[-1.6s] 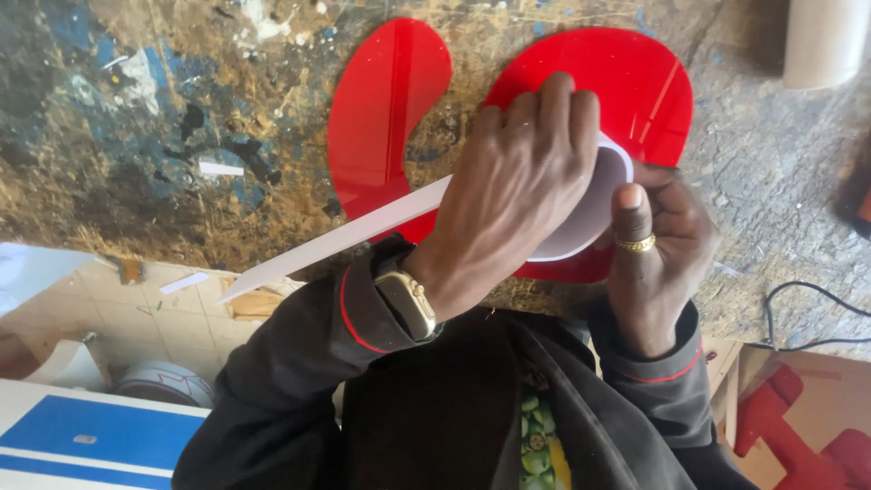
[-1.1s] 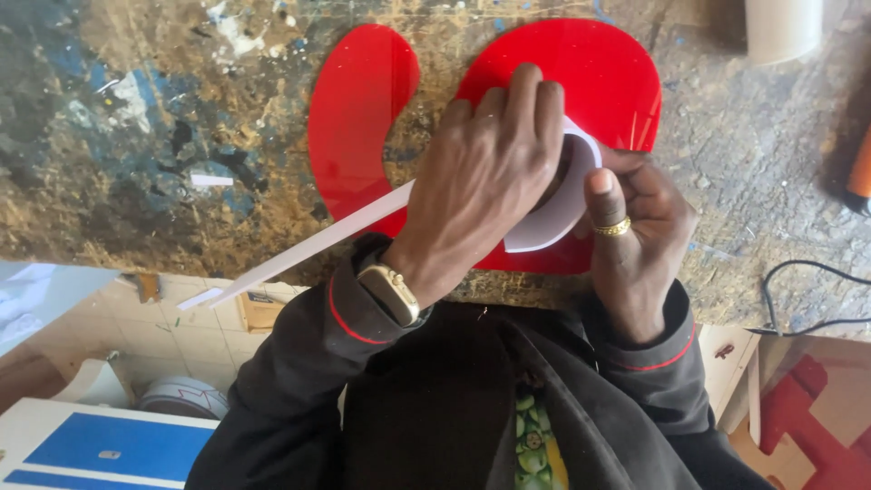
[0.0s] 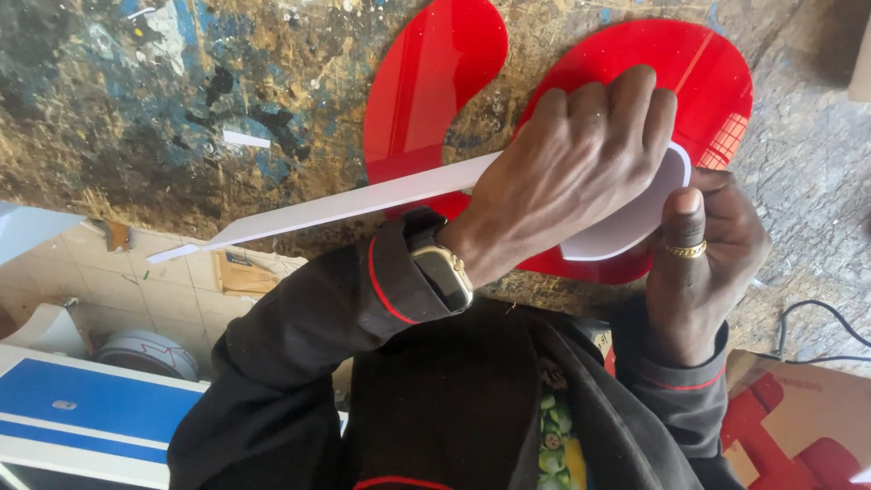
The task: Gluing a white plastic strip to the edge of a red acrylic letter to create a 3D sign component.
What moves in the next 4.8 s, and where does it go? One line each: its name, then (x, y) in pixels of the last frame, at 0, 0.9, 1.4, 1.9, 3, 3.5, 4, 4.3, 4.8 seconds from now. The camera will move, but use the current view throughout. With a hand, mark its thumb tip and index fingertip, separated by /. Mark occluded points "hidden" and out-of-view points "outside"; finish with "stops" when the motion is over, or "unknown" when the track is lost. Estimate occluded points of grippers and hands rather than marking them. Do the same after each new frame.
long white plastic strip: (470, 173) (465, 164) (456, 149) (445, 146) (466, 160) (466, 160) (476, 158) (485, 154) (505, 149)
translucent glue squeeze bottle: hidden hidden hidden hidden (769, 186) (742, 238) (754, 242) (763, 245) (784, 234)
left hand: (633, 98)/(614, 130) (634, 98)/(617, 120) (638, 88)/(611, 129) (633, 87)/(606, 128) (636, 116)/(629, 106) (584, 139)/(596, 124) (591, 137)/(591, 125) (608, 130)/(599, 125) (634, 127)/(611, 130)
right hand: (689, 193)/(661, 202) (685, 190)/(658, 187) (686, 192)/(657, 192) (685, 188)/(655, 192) (804, 228)/(817, 181) (791, 220)/(808, 201) (801, 215)/(817, 191) (811, 213)/(830, 190) (813, 203)/(820, 183)

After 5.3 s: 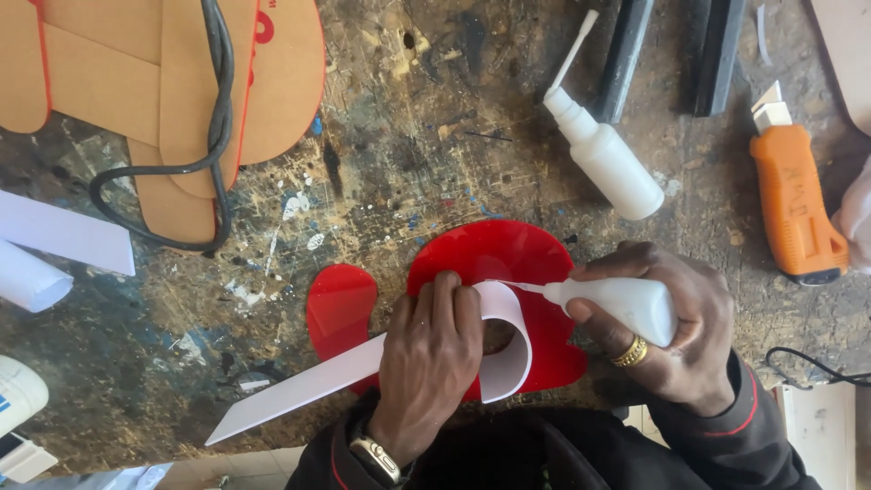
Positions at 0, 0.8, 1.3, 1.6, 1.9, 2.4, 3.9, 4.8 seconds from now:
translucent glue squeeze bottle: (622, 308) (614, 315) (507, 183) (465, 158) stops
white spray bottle with long nozzle: (611, 166) (611, 166) (611, 166) (611, 166) (611, 166) (611, 166) (617, 288) (714, 186)
left hand: (473, 290)/(462, 309) (464, 291)/(460, 311) (463, 291)/(459, 292) (461, 291)/(459, 289) (456, 298)/(457, 288) (464, 282)/(456, 282) (465, 294)/(453, 288) (463, 289)/(457, 295)
right hand: (572, 310)/(584, 283) (565, 315)/(567, 292) (499, 235)/(530, 181) (484, 210)/(491, 156) (519, 325)/(536, 312) (574, 226)/(629, 229) (595, 283)/(616, 325) (534, 329)/(555, 309)

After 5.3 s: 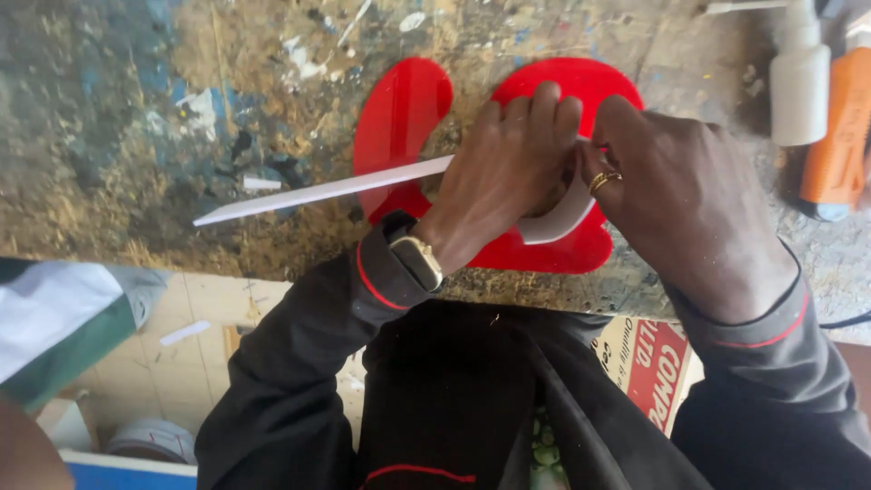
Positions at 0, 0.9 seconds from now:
long white plastic strip: (429, 167) (427, 188)
left hand: (573, 131)/(554, 116) (492, 135)/(491, 145)

